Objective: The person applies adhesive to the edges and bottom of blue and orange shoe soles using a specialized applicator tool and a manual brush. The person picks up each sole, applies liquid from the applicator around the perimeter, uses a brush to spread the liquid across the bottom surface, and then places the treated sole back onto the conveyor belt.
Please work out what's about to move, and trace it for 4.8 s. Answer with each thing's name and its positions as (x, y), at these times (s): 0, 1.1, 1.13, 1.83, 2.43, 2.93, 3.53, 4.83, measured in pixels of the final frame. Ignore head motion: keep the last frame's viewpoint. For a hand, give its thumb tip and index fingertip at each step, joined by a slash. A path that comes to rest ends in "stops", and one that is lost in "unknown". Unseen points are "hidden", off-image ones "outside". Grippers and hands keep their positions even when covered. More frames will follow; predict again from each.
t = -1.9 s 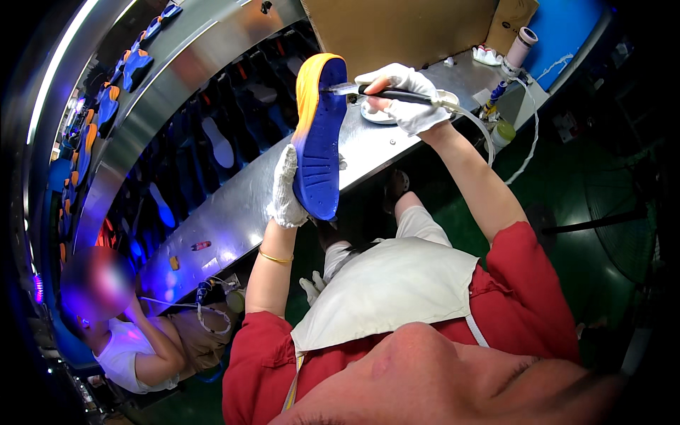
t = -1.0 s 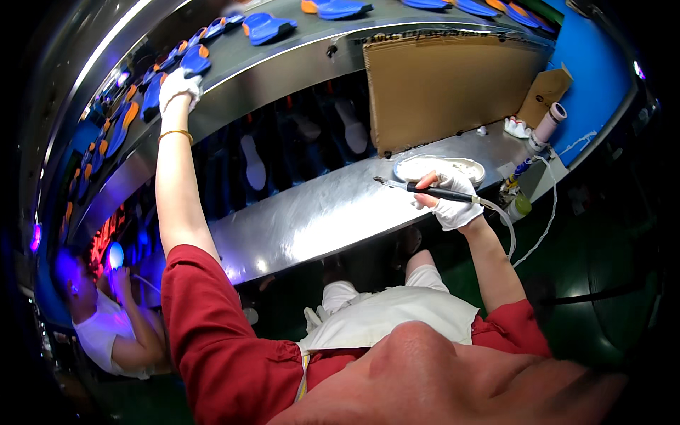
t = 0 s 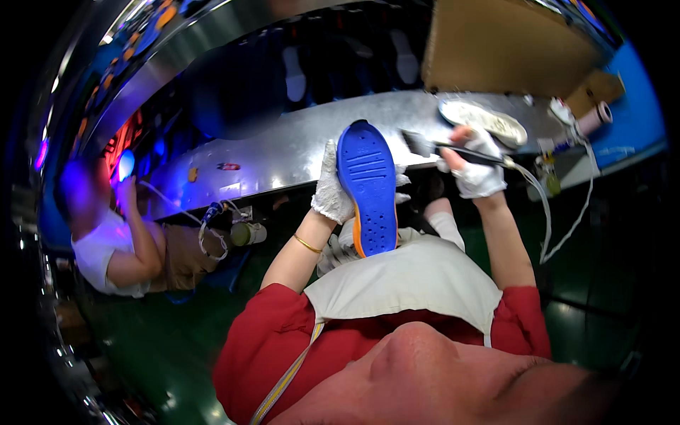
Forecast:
black applicator brush with hose: (459, 151) (406, 190) (406, 190) (429, 173) (423, 171) (436, 165) (438, 153) (451, 156)
blue and orange shoe sole: (369, 189) (380, 170) (379, 169) (381, 123) (356, 98) (408, 105) (409, 119) (405, 160)
left hand: (324, 140)/(391, 145) (339, 128)/(383, 127) (337, 130)/(383, 130) (346, 121)/(403, 121) (305, 117)/(378, 75) (364, 96)/(407, 97) (406, 85)/(415, 112) (362, 125)/(404, 123)
right hand: (443, 152)/(450, 140) (396, 193)/(397, 185) (398, 192)/(400, 184) (417, 171)/(416, 163) (414, 172)/(414, 167) (420, 182)/(419, 172) (426, 168)/(426, 160) (432, 155)/(435, 141)

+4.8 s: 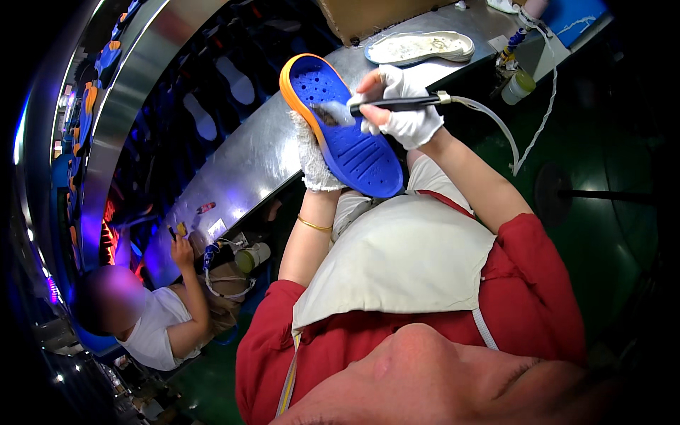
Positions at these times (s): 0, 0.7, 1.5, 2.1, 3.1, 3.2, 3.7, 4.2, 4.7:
black applicator brush with hose: (382, 105) (368, 161) (368, 139) (368, 145) (364, 108) (362, 94) (397, 25) (368, 66) (398, 35)
blue and orange shoe sole: (342, 130) (301, 108) (284, 81) (267, 79) (332, 85) (333, 81) (331, 85) (308, 75) (216, 26)
left hand: (285, 117)/(327, 92) (251, 108)/(292, 77) (242, 118)/(283, 66) (221, 105)/(278, 58) (298, 60)/(320, 68) (301, 60)/(323, 69) (288, 72)/(339, 70) (254, 83)/(301, 66) (139, 42)/outside
right hand: (360, 115)/(358, 98) (357, 167)/(353, 154) (355, 147)/(354, 143) (356, 158)/(354, 153) (359, 131)/(349, 124) (360, 123)/(351, 116) (380, 33)/(378, 28) (361, 82)/(356, 76) (378, 48)/(378, 38)

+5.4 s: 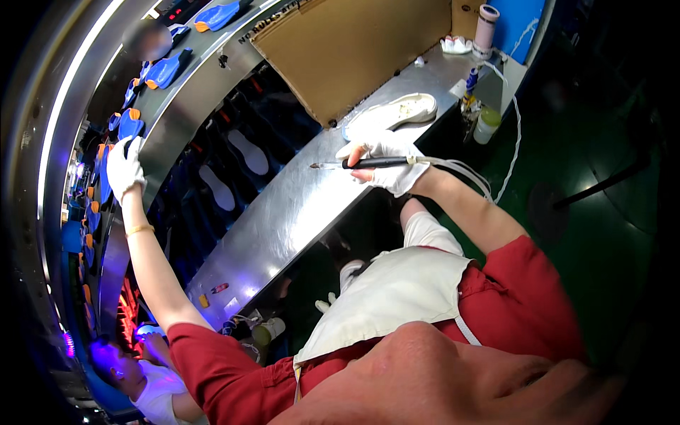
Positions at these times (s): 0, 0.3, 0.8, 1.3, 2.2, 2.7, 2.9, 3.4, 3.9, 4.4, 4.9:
black applicator brush with hose: (368, 164) (364, 165) (366, 176) (333, 201) (366, 229) (346, 208) (344, 212) (349, 189) (347, 197) (350, 167) (355, 171)
blue and orange shoe sole: (129, 133) (119, 192) (311, 254) (326, 220) (330, 228) (269, 206) (252, 205) (269, 181) (300, 170) (304, 172) (286, 206)
left hand: (139, 139)/(132, 138) (80, 254)/(86, 226) (256, 229)/(309, 200) (281, 211)/(308, 185) (297, 231)/(341, 213) (250, 218)/(279, 174) (233, 232)/(259, 170) (236, 214)/(286, 155) (288, 144)/(313, 154) (291, 145)/(313, 156) (264, 189)/(291, 178)
right hand: (353, 176)/(352, 166) (352, 180)/(350, 171) (351, 188)/(354, 175) (320, 207)/(318, 194) (360, 235)/(361, 229) (336, 225)/(335, 218) (339, 222)/(338, 217) (344, 202)/(342, 195) (346, 210)/(341, 206) (348, 188)/(344, 182) (344, 181)/(344, 169)

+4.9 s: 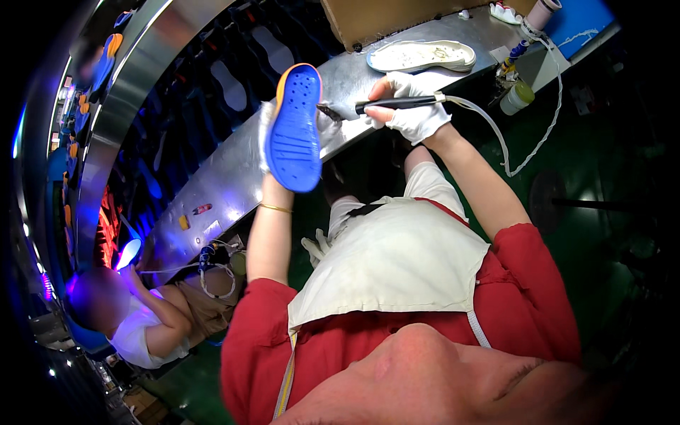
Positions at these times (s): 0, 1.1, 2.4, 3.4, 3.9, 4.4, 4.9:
black applicator brush with hose: (385, 104) (376, 136) (362, 137) (353, 118) (397, 99) (358, 113) (366, 41)
blue and orange shoe sole: (294, 127) (316, 109) (280, 91) (337, 96) (337, 90) (316, 93) (316, 112)
left hand: (269, 104)/(303, 95) (268, 100)/(314, 77) (232, 122)/(278, 74) (306, 72)/(328, 79) (286, 77)/(323, 77) (269, 110)/(305, 88) (273, 126)/(323, 98)
right hand: (370, 112)/(372, 99) (363, 147)/(361, 139) (350, 147)/(349, 143) (356, 140)/(348, 131) (384, 119)/(380, 109) (334, 131)/(333, 123) (351, 46)/(351, 40)

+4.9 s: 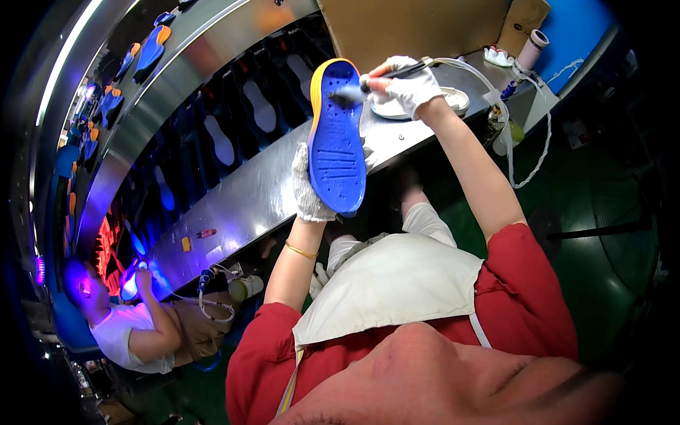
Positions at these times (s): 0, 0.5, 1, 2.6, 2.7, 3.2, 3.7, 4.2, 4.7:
black applicator brush with hose: (382, 80) (386, 87) (396, 104) (357, 159) (359, 166) (354, 194) (381, 185) (358, 195) (370, 164)
blue and orange shoe sole: (337, 138) (324, 133) (183, 7) hidden hidden hidden hidden hidden hidden
blue and orange shoe sole: hidden hidden hidden (352, 191) (350, 191) (332, 199) (333, 182) (282, 151) (274, 141)
left hand: (299, 146)/(342, 128) (291, 149)/(325, 133) (163, 23)/(160, 26) (294, 168)/(334, 150) (292, 167)/(334, 149) (274, 175)/(319, 155) (292, 186)/(347, 169) (259, 170)/(297, 124) (233, 177)/(296, 113)
right hand: (371, 82)/(370, 79) (370, 97)/(371, 90) (380, 116)/(383, 106) (347, 162)/(348, 150) (346, 168)/(347, 155) (348, 201)/(346, 195) (369, 192)/(371, 189) (347, 200)/(347, 189) (360, 172)/(358, 169)

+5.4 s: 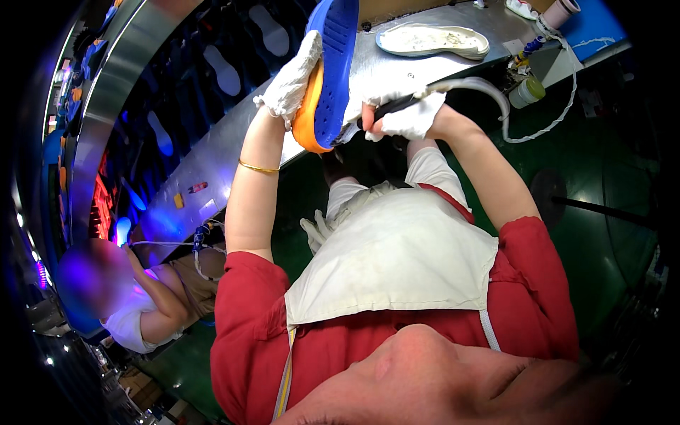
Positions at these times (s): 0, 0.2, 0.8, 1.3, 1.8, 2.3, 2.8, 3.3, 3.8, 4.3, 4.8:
black applicator brush with hose: (382, 110) (385, 102) (411, 72) (391, 93) (385, 110) (397, 108) (394, 103) (385, 99) (393, 113) (378, 110) (386, 105)
blue and orange shoe sole: (328, 74) (329, 76) (265, 80) (357, 116) (333, 97) (318, 91) (306, 60) (296, 54) (295, 59) (311, 62) (359, 75)
left hand: (315, 38)/(341, 55) (319, 41)/(341, 60) (229, 60)/(276, 34) (308, 97)/(357, 82) (284, 88)/(323, 63) (265, 87)/(307, 56) (258, 93)/(300, 52) (243, 77)/(296, 33) (237, 70)/(296, 33) (256, 51)/(305, 38) (330, 50)/(353, 58)
right hand: (376, 133)/(370, 127) (377, 124)/(372, 119) (389, 88)/(390, 75) (368, 93)/(374, 85) (367, 121)/(363, 104) (374, 117)/(373, 108) (373, 116)/(374, 111) (371, 114)/(367, 108) (382, 135)/(378, 130) (373, 135)/(367, 131) (389, 124)/(384, 117)

